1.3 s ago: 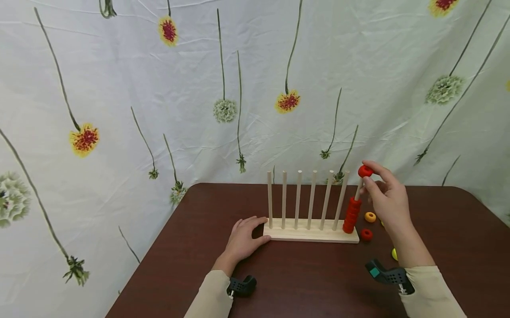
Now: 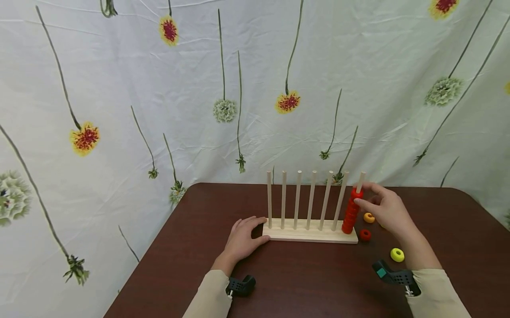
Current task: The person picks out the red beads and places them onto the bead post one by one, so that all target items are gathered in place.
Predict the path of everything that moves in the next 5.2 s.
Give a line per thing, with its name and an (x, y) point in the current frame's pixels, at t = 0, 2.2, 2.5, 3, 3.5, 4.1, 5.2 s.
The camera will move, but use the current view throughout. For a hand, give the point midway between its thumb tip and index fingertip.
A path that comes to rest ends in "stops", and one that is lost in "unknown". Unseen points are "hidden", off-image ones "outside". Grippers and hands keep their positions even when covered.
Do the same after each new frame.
red bead: (365, 235) (365, 235) (363, 234) (361, 230) (361, 224) (363, 213) (367, 198)
right hand: (345, 193) (348, 233) (349, 236) (347, 231) (348, 224) (349, 213) (355, 196)

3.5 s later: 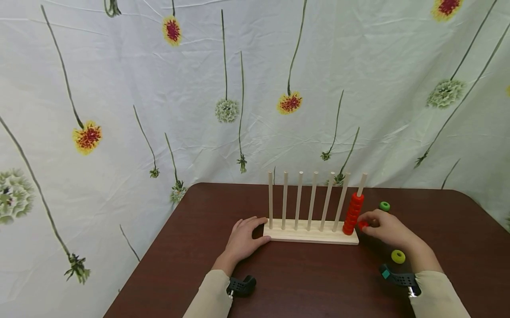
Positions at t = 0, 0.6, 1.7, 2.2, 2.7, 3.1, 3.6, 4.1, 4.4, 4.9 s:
red bead: (363, 225) (364, 214) (369, 199) (368, 196) (367, 193) (366, 192) (367, 188) (372, 182) (374, 177) (371, 173)
right hand: (349, 225) (350, 214) (357, 197) (357, 194) (355, 192) (355, 192) (356, 186) (362, 181) (365, 177) (362, 174)

